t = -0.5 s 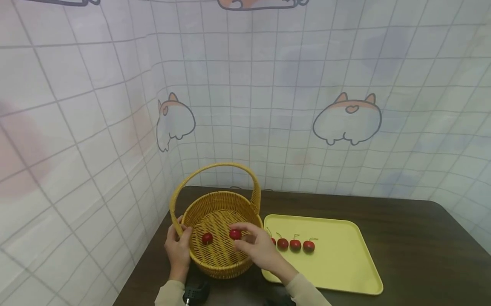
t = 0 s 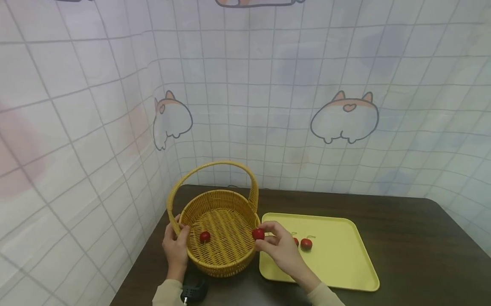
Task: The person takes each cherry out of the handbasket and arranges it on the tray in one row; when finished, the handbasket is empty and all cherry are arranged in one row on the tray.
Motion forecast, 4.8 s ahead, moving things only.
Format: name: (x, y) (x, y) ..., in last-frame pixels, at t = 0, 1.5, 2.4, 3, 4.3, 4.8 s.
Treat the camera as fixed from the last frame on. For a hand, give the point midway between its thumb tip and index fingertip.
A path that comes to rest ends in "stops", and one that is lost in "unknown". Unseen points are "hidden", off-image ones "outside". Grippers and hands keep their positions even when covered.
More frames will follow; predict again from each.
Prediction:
red cherry: (259, 234) (321, 242) (321, 245) hidden (320, 247) (320, 247)
right hand: (256, 231) (315, 239) (316, 242) (304, 232) (215, 232) (210, 227)

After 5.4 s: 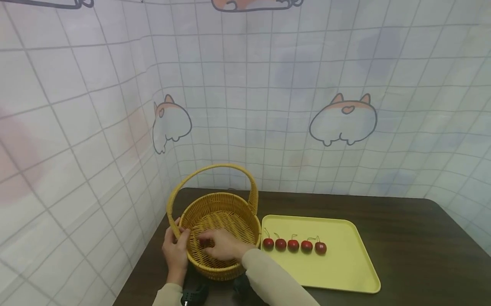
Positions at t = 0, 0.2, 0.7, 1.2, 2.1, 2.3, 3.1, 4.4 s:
red cherry: (205, 241) (208, 241) (212, 241) (224, 232) (242, 229) (248, 229) (310, 234) (339, 251)
right hand: (202, 240) (205, 240) (211, 241) (218, 230) (239, 226) (245, 227) (304, 231) (332, 247)

